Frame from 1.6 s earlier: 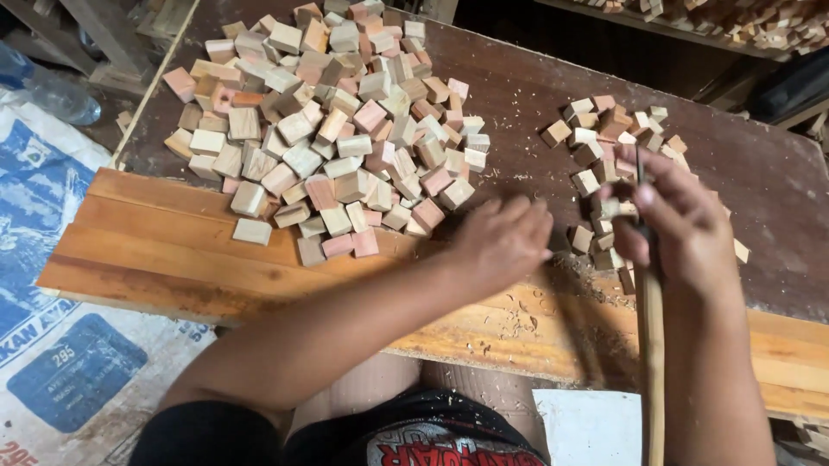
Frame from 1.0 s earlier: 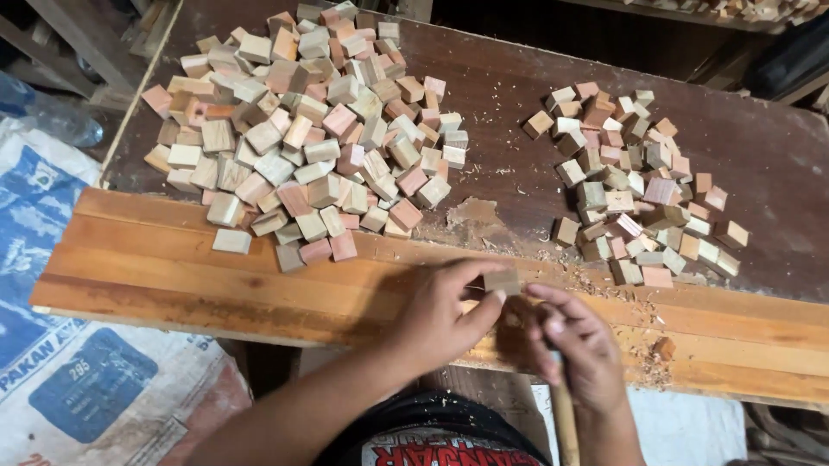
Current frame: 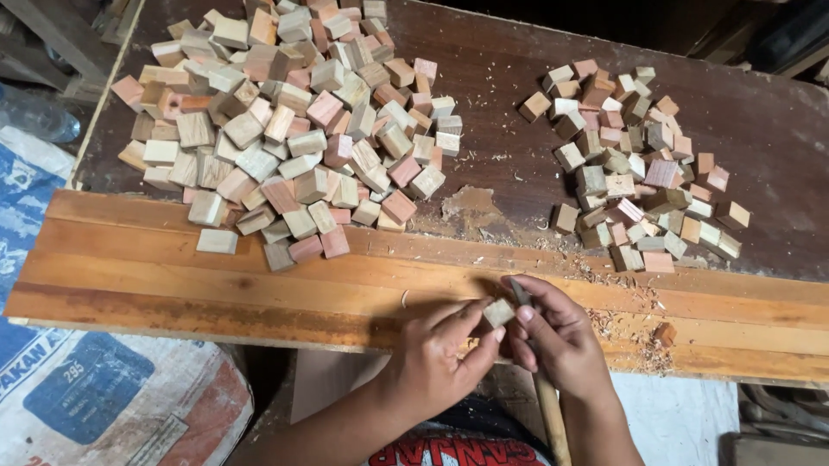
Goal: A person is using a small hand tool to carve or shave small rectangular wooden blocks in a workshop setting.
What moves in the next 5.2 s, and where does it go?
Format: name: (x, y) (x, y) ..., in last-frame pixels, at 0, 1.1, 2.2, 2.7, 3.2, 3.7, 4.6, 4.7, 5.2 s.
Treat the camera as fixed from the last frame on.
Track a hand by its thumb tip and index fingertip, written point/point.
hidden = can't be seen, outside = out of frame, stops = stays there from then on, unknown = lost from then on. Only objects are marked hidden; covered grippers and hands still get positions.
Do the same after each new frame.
carving knife with long wooden handle: (545, 392) (564, 418) (561, 424) (563, 426) (562, 422) (564, 419) (565, 410) (559, 415) (552, 411)
dark brown wooden block: (499, 313) (519, 325) (525, 315) (529, 321) (525, 323) (522, 319) (507, 300) (500, 304) (499, 312)
left hand: (490, 328)/(488, 302) (506, 336)/(518, 301) (517, 342)/(523, 303) (514, 348)/(517, 311) (520, 338)/(524, 306) (513, 343)/(517, 308) (508, 319)/(504, 288) (502, 319)/(498, 289) (503, 327)/(500, 299)
right hand: (520, 320)/(506, 287) (553, 342)/(540, 305) (535, 358)/(527, 301) (537, 359)/(527, 304) (546, 347)/(534, 304) (543, 350)/(528, 312) (547, 343)/(529, 300) (535, 344)/(524, 295) (521, 336)/(510, 296)

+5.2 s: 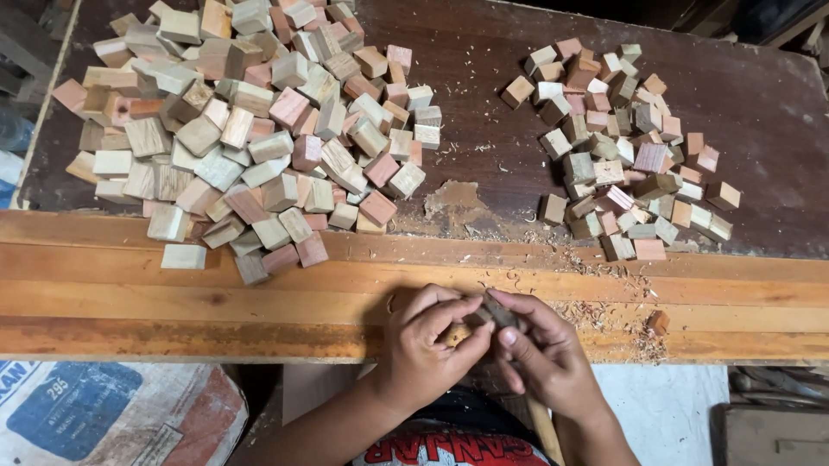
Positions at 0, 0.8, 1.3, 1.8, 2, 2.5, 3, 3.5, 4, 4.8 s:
carving knife with long wooden handle: (538, 412) (545, 409) (542, 421) (545, 411) (544, 422) (541, 399) (514, 251) (619, 272) (641, 389) (544, 418)
dark brown wooden block: (481, 312) (498, 324) (498, 314) (489, 320) (487, 320) (495, 356) (417, 237) (350, 133) stops
light tan wooden block: (517, 92) (517, 92) (517, 92) (517, 92) (517, 92) (517, 92) (517, 92) (517, 92) (511, 181) (501, 317)
left hand: (485, 328)/(479, 300) (491, 337)/(488, 313) (488, 342)/(487, 305) (494, 343)/(490, 300) (488, 344)/(485, 307) (482, 379)/(490, 353) (374, 115)/(353, 103) (485, 135)/(485, 128) (532, 135)/(520, 125) (497, 330)/(492, 303)
right hand: (503, 335)/(491, 296) (525, 340)/(510, 308) (515, 354)/(498, 292) (521, 341)/(505, 302) (520, 350)/(500, 292) (523, 327)/(509, 290) (446, 130)/(438, 87) (608, 127)/(601, 81) (646, 314)/(628, 273) (514, 337)/(504, 291)

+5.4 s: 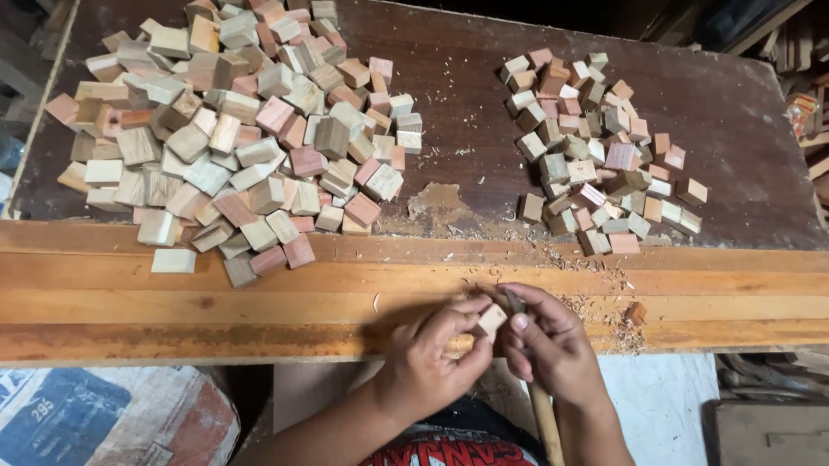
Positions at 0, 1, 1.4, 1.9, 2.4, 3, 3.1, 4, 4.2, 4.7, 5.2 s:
carving knife with long wooden handle: (540, 399) (531, 410) (526, 420) (527, 421) (531, 416) (538, 419) (528, 419) (522, 417) (525, 419) (518, 421) (540, 405)
light tan wooden block: (490, 320) (464, 307) (469, 309) (472, 319) (473, 313) (467, 324) (454, 321) (442, 312) (453, 311) (457, 309) (455, 329)
left hand: (482, 336)/(471, 319) (476, 326)/(479, 290) (477, 342)/(472, 305) (480, 350)/(477, 319) (465, 325)/(476, 299) (465, 323)/(479, 296) (468, 333)/(470, 289) (464, 323)/(458, 286) (467, 323)/(463, 291) (464, 325)/(462, 292) (475, 335)/(471, 309)
right hand: (513, 329)/(499, 296) (512, 341)/(498, 303) (497, 353)/(483, 294) (503, 350)/(487, 302) (508, 348)/(489, 299) (518, 343)/(506, 298) (504, 349)/(492, 302) (492, 344)/(474, 304) (493, 344)/(480, 295) (473, 349)/(468, 294) (509, 327)/(492, 293)

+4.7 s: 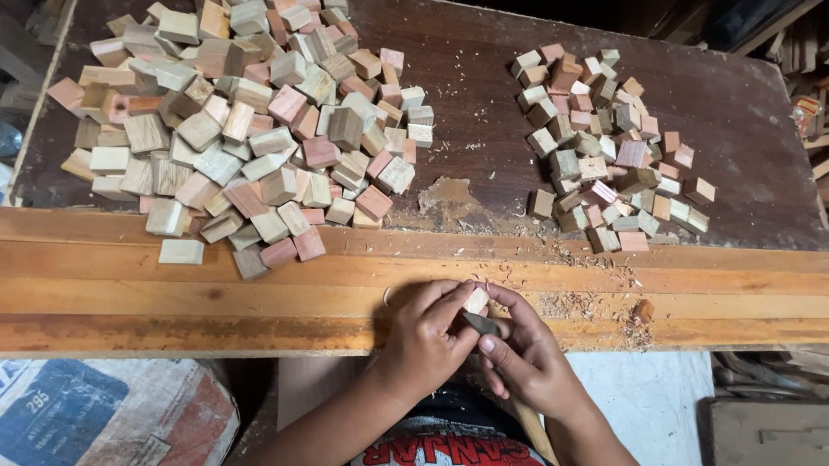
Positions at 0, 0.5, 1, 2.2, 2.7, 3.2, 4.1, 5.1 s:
carving knife with long wooden handle: (526, 414) (548, 399) (528, 424) (534, 408) (533, 411) (526, 419) (528, 406) (527, 405)
light tan wooden block: (474, 302) (479, 320) (481, 321) (480, 311) (466, 308) (478, 312) stops
left hand: (472, 318)/(471, 285) (484, 328)/(480, 302) (475, 338)/(475, 311) (472, 330)/(479, 295) (476, 328)/(476, 277) (473, 336)/(473, 301) (470, 335)/(472, 302) (473, 327)/(474, 302)
right hand: (482, 342)/(476, 287) (518, 321)/(502, 287) (499, 356)/(485, 308) (511, 342)/(499, 306) (511, 341)/(493, 298) (493, 350)/(480, 295) (497, 334)/(482, 297) (503, 331)/(486, 294)

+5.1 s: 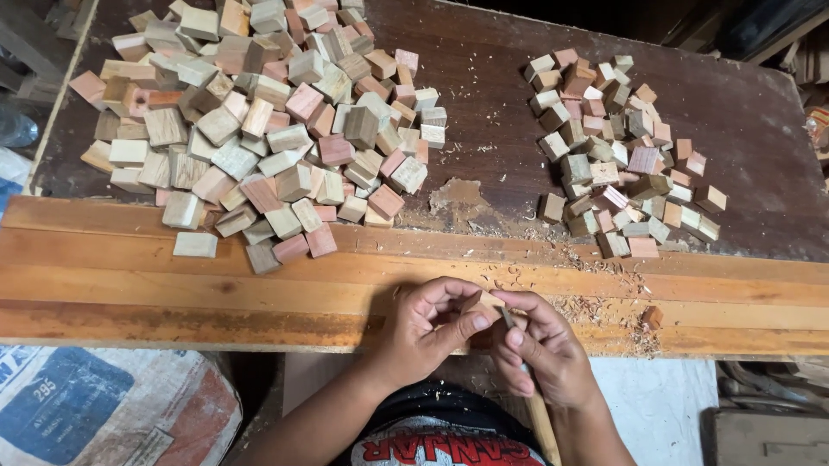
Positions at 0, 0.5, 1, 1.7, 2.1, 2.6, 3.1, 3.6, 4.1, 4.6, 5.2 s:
carving knife with long wooden handle: (536, 406) (539, 400) (540, 403) (541, 416) (542, 410) (554, 343) (514, 284) (668, 385) (594, 399) (534, 400) (547, 397)
light tan wooden block: (486, 308) (489, 310) (476, 307) (483, 318) (489, 335) (392, 158) (370, 126) (349, 96) stops
gray-green wooden block: (575, 170) (575, 170) (575, 170) (575, 170) (575, 170) (575, 170) (575, 170) (563, 215) (550, 268) (494, 283) (497, 296)
left hand: (484, 327)/(486, 302) (482, 325)/(486, 299) (486, 324)/(483, 295) (478, 337)/(478, 301) (475, 337)/(491, 312) (376, 171)/(371, 147) (354, 93)/(328, 46) (584, 173)/(592, 157) (540, 274)/(534, 258) (486, 316)/(474, 295) (493, 320)/(483, 289)
right hand: (513, 332)/(498, 295) (517, 329)/(503, 294) (521, 329)/(510, 289) (518, 345)/(505, 291) (517, 338)/(503, 302) (513, 227)/(497, 185) (455, 142)/(444, 105) (676, 290)/(669, 241) (584, 313)/(567, 279) (499, 321)/(496, 272) (516, 322)/(506, 285)

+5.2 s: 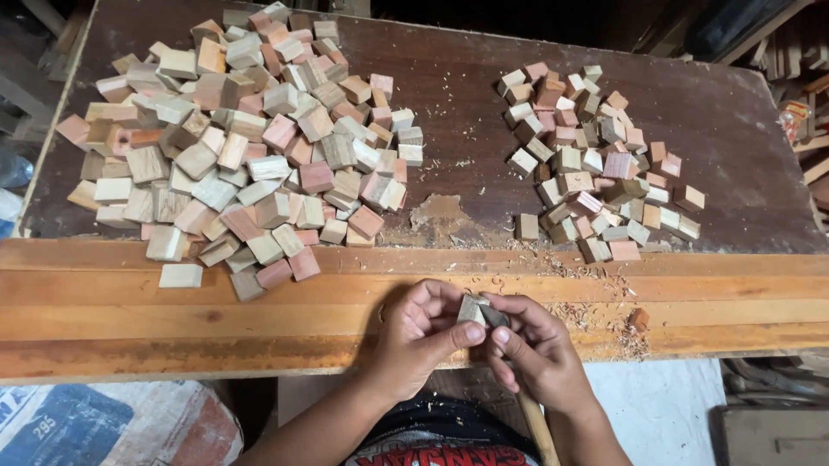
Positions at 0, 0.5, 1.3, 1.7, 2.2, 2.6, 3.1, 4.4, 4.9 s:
carving knife with long wooden handle: (530, 409) (528, 427) (531, 423) (537, 414) (532, 423) (532, 420) (534, 418) (530, 419) (518, 422)
gray-green wooden block: (471, 311) (475, 319) (473, 322) (478, 332) (480, 322) (479, 330) (473, 323) (470, 315) (466, 308)
left hand: (472, 334)/(462, 303) (476, 352)/(471, 308) (472, 345)/(472, 306) (471, 348)/(472, 315) (478, 351)/(474, 302) (474, 356)/(475, 319) (476, 338)/(475, 304) (470, 341)/(469, 299) (463, 333)/(457, 301)
right hand: (496, 334)/(485, 298) (493, 356)/(480, 303) (504, 351)/(487, 305) (509, 341)/(492, 310) (507, 353)/(492, 299) (502, 350)/(487, 314) (509, 347)/(492, 298) (502, 349)/(488, 305) (478, 351)/(475, 292)

